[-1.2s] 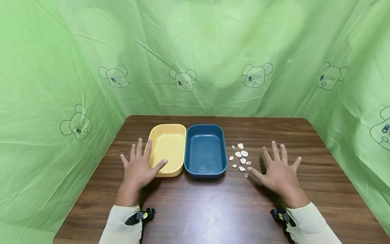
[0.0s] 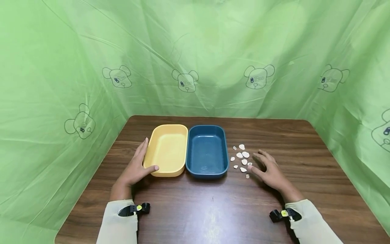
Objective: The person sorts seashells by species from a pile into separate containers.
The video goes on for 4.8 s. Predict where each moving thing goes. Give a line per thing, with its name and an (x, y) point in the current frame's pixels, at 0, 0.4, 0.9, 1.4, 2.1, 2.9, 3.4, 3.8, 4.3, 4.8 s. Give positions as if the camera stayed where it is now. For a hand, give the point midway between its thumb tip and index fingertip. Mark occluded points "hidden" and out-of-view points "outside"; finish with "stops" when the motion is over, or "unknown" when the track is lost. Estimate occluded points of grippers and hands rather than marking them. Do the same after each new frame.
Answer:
small whitish seashell: (250, 164) (250, 164) (250, 164) (250, 164) (250, 163) (251, 162) (253, 161) (253, 159) (252, 156) (249, 152)
left hand: (151, 153) (147, 157) stops
right hand: (252, 162) (252, 162) (250, 164) (250, 164) (251, 164) (252, 162) (253, 161) (254, 160) (253, 156) (250, 153)

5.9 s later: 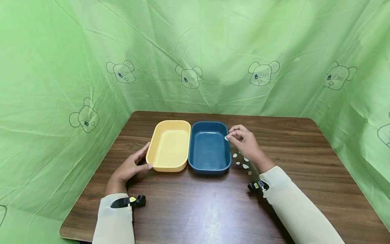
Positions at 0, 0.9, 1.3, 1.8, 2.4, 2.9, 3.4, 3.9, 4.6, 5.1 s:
small whitish seashell: (226, 138) (216, 143) stops
right hand: (226, 138) (227, 136) (233, 138) (243, 141) (250, 151) (253, 164) (251, 170) (250, 173) stops

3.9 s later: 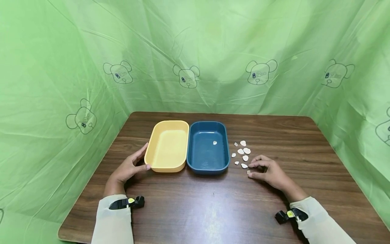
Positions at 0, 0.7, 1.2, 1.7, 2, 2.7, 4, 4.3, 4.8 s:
small grayish seashell: (249, 172) (249, 172) (248, 172) (249, 171) (250, 170) (251, 168) (249, 156) (245, 150) (234, 144)
right hand: (248, 173) (248, 174) (248, 174) (250, 173) (250, 172) (251, 170) (250, 158) (244, 152) (233, 145)

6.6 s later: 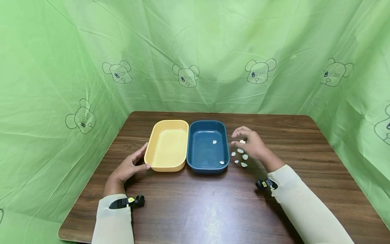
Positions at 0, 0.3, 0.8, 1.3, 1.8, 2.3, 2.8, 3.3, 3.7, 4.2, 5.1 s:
tiny pale seashell: (235, 143) (235, 143) (235, 143) (235, 143) (235, 143) (235, 143) (235, 143) (235, 143) (236, 142) (238, 140) (234, 132)
right hand: (232, 141) (235, 142) (239, 141) (239, 141) (236, 141) (235, 143) (235, 144) (235, 144) (236, 142) (238, 140) (234, 133)

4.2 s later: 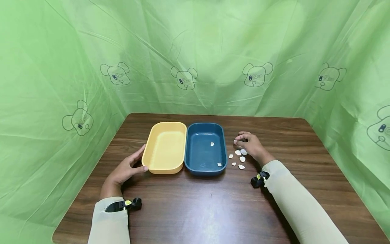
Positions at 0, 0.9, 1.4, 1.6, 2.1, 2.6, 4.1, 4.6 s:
tiny pale seashell: (235, 142) (232, 134) (226, 133) (223, 134) (218, 139) (210, 146) stops
right hand: (235, 142) (232, 135) (226, 133) (223, 134) (219, 134) (224, 134) (238, 149) (237, 152)

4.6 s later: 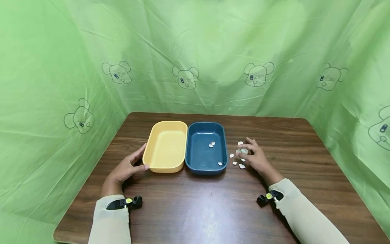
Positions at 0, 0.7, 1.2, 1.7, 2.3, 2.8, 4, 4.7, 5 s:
small white seashell: (232, 155) (232, 155) (232, 155) (231, 156) (232, 154) (236, 146) (225, 138) (217, 140) (220, 157)
right hand: (238, 152) (233, 155) (232, 157) (232, 157) (233, 155) (236, 147) (224, 140) (215, 139) (216, 138)

